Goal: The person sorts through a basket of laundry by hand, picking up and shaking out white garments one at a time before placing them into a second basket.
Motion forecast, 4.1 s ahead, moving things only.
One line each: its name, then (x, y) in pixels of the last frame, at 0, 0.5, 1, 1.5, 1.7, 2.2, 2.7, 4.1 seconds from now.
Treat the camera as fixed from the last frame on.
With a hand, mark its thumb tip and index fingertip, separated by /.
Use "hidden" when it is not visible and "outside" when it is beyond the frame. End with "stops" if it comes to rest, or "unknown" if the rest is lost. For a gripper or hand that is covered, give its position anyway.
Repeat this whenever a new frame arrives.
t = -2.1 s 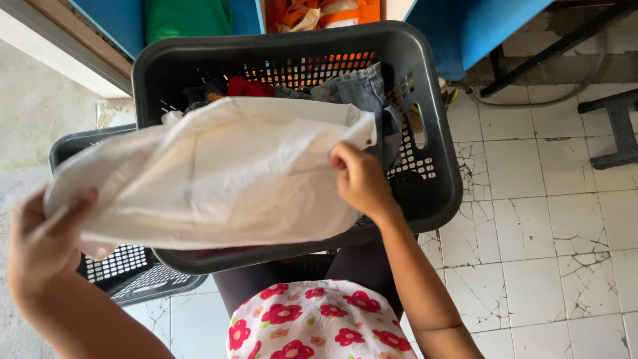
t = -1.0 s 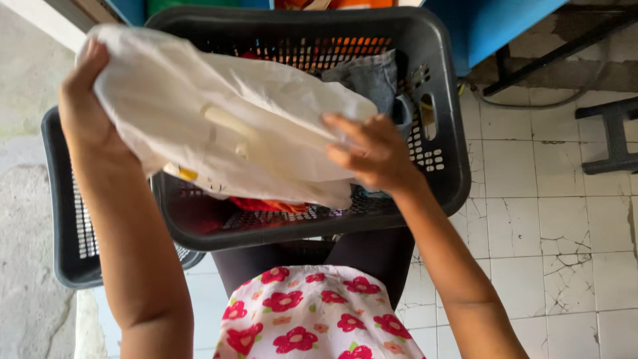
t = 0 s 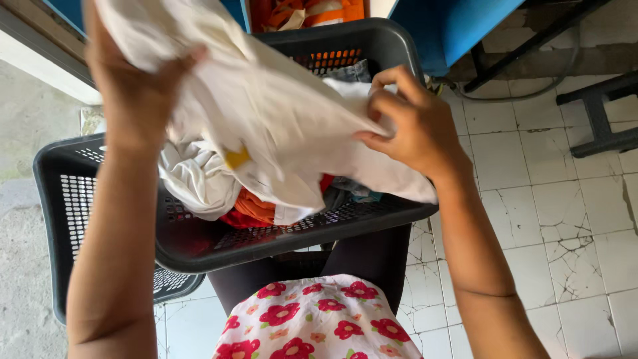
white garment with yellow bunny print: (264, 115) (246, 81) (276, 71) (323, 24) (264, 126) (244, 164) (257, 168) (283, 185)
left hand: (200, 47)/outside (172, 12)/outside outside (108, 16)/outside (66, 134)/(67, 112) (204, 167)/(175, 146) (233, 192)/(223, 189) (242, 229)/(224, 210)
right hand: (368, 128)/(384, 119) (317, 139)/(328, 100) (456, 65)/(458, 59) (557, 48)/(596, 49) (403, 169)/(417, 164) (300, 154)/(301, 140) (268, 101)/(239, 85) (337, 117)/(324, 115)

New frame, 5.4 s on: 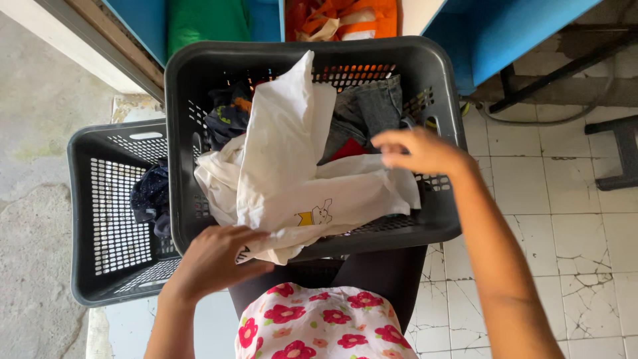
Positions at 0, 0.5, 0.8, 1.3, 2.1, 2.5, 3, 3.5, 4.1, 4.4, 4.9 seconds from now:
white garment with yellow bunny print: (294, 179) (294, 171) (293, 174) (295, 174) (295, 176) (296, 173) (333, 181) (312, 195) (313, 141) (257, 143) (90, 173)
left hand: (266, 263)/(267, 230) (286, 233)/(281, 183) (280, 234)/(281, 181) (283, 231)/(295, 189) (238, 255)/(263, 244) (264, 202)/(238, 188) (253, 212)/(256, 189) (279, 207)/(300, 194) (297, 186)/(256, 101) (211, 160)/(201, 154) (88, 206)/(79, 201)
right hand: (386, 162)/(376, 143) (309, 77)/(314, 80) (321, 84)/(320, 80) (340, 136)/(346, 122) (347, 149)/(352, 138) (322, 89)/(318, 86) (412, 145)/(397, 143) (339, 197)/(324, 157) (370, 110)/(369, 105) (330, 94)/(327, 91) (298, 91)/(293, 91)

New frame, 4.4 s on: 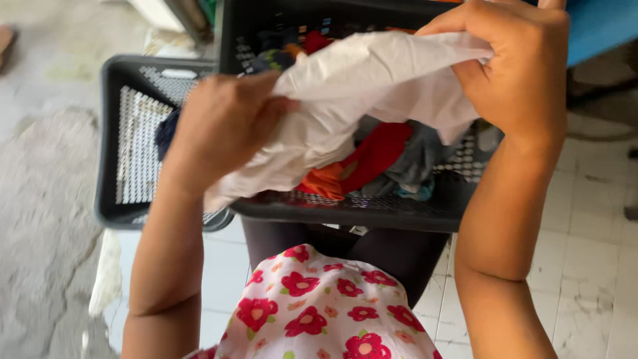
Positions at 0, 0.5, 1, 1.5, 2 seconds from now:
white garment with yellow bunny print: (334, 100) (139, 85) (187, 104) stops
plain white crumpled garment: (327, 111) (327, 111) (327, 111) (354, 119) (509, 72)
left hand: (286, 105)/(276, 96) (132, 119)/(124, 111) (266, 104)/(243, 65) (321, 140)/(329, 103) outside
right hand: (438, 65)/(438, 61) (398, 52)/(393, 51) (385, 97)/(386, 85) (413, 173)/(421, 151) (400, 171)/(437, 119)

